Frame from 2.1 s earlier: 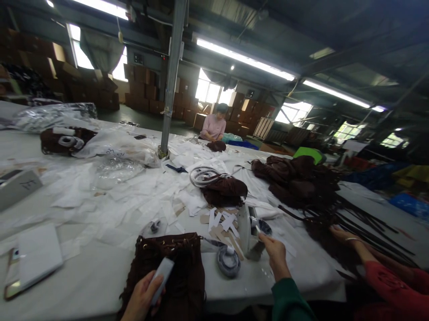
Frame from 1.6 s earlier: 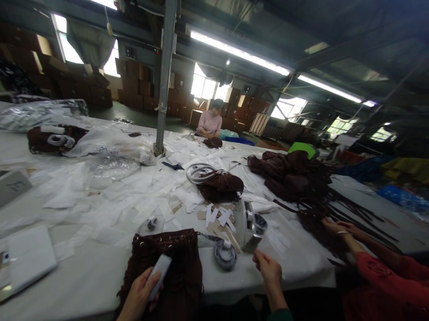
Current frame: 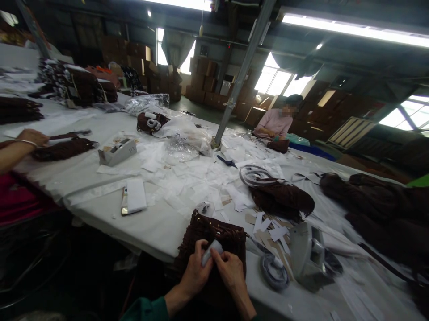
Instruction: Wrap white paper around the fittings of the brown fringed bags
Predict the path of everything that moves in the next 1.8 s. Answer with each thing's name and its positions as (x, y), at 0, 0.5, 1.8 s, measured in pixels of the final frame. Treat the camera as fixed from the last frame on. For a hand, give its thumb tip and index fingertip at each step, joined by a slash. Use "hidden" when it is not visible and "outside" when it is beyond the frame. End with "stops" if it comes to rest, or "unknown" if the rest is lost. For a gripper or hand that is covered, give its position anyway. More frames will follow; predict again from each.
left hand: (213, 254)/(211, 244) (212, 243)/(210, 239) (210, 247)/(213, 248)
right hand: (213, 248)/(218, 264) (217, 246)/(216, 258) (220, 245)/(219, 251)

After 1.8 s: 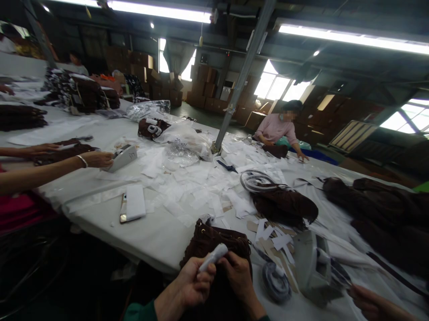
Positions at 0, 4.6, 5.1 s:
brown fringed bag with white-wrapped straps: (217, 264) (160, 145) (160, 145)
brown fringed bag with white-wrapped straps: (287, 205) hidden (273, 229)

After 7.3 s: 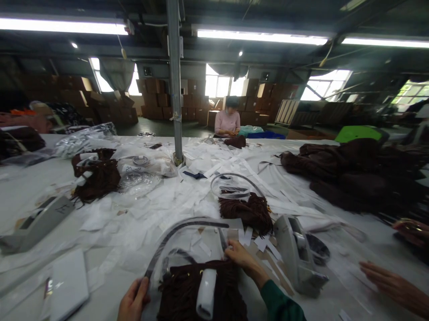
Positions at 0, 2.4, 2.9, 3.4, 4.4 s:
brown fringed bag with white-wrapped straps: (201, 294) outside outside outside outside
left hand: (149, 276)/(150, 279) outside outside outside outside

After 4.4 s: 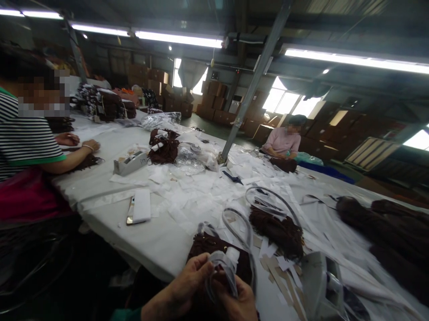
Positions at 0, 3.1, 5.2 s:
brown fringed bag with white-wrapped straps: (219, 275) outside hidden
left hand: (214, 261)/(218, 262) outside/(190, 292) unknown
right hand: (213, 276)/(212, 274) outside unknown

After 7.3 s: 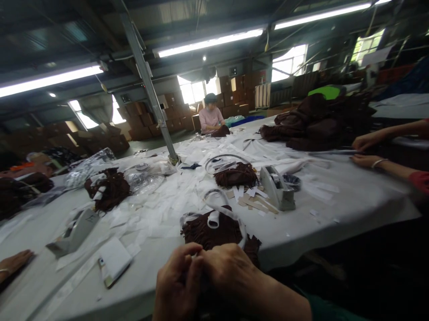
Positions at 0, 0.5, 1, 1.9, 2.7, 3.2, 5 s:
brown fringed bag with white-wrapped straps: (218, 241) (217, 235) (222, 256) (219, 245) (219, 237) (221, 240) hidden
left hand: (201, 259)/(193, 250) (194, 249)/(187, 238) unknown
right hand: (202, 272)/(199, 265) (197, 261)/(189, 247) (193, 231)/(192, 222) (199, 236)/(197, 246) (209, 257)/(205, 256) (214, 261)/(209, 255) unknown

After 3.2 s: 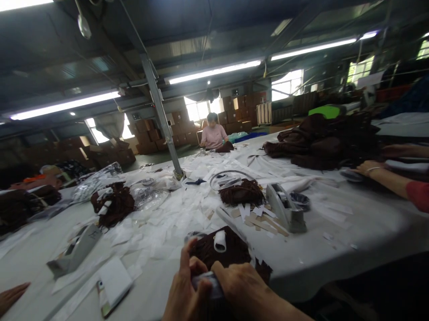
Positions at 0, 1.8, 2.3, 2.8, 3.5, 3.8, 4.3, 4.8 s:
brown fringed bag with white-wrapped straps: (227, 262) hidden hidden (233, 270) (222, 284) (224, 287) (221, 288) (226, 286)

